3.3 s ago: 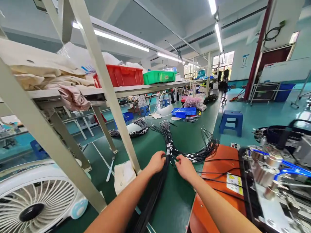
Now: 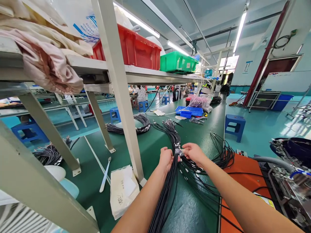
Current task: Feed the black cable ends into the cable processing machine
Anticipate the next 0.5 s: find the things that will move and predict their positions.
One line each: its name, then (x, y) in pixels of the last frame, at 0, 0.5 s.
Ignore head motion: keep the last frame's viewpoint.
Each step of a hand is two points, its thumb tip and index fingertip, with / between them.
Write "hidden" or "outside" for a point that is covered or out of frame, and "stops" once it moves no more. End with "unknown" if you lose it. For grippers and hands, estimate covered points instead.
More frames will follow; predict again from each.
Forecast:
clear plastic tie strip: (178, 151) (174, 136)
left hand: (174, 146)/(174, 147) (173, 139)/(174, 139)
right hand: (178, 147)/(178, 147) (180, 136)/(175, 136)

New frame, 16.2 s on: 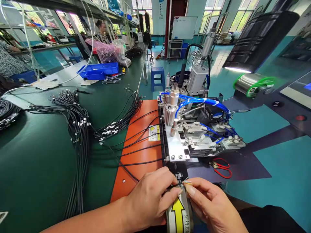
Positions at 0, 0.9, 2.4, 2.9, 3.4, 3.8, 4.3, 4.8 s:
left hand: (176, 188)/(176, 192) (176, 190)/(177, 195) (177, 194)/(176, 200) (177, 194)/(175, 201) (176, 192)/(174, 199) (176, 190)/(175, 194) stops
right hand: (188, 186)/(182, 187) (189, 193)/(184, 188) (190, 188)/(187, 199) (191, 187)/(185, 197) (187, 187)/(183, 189) (187, 181)/(183, 187) (186, 189)/(183, 186) (185, 188)/(182, 189)

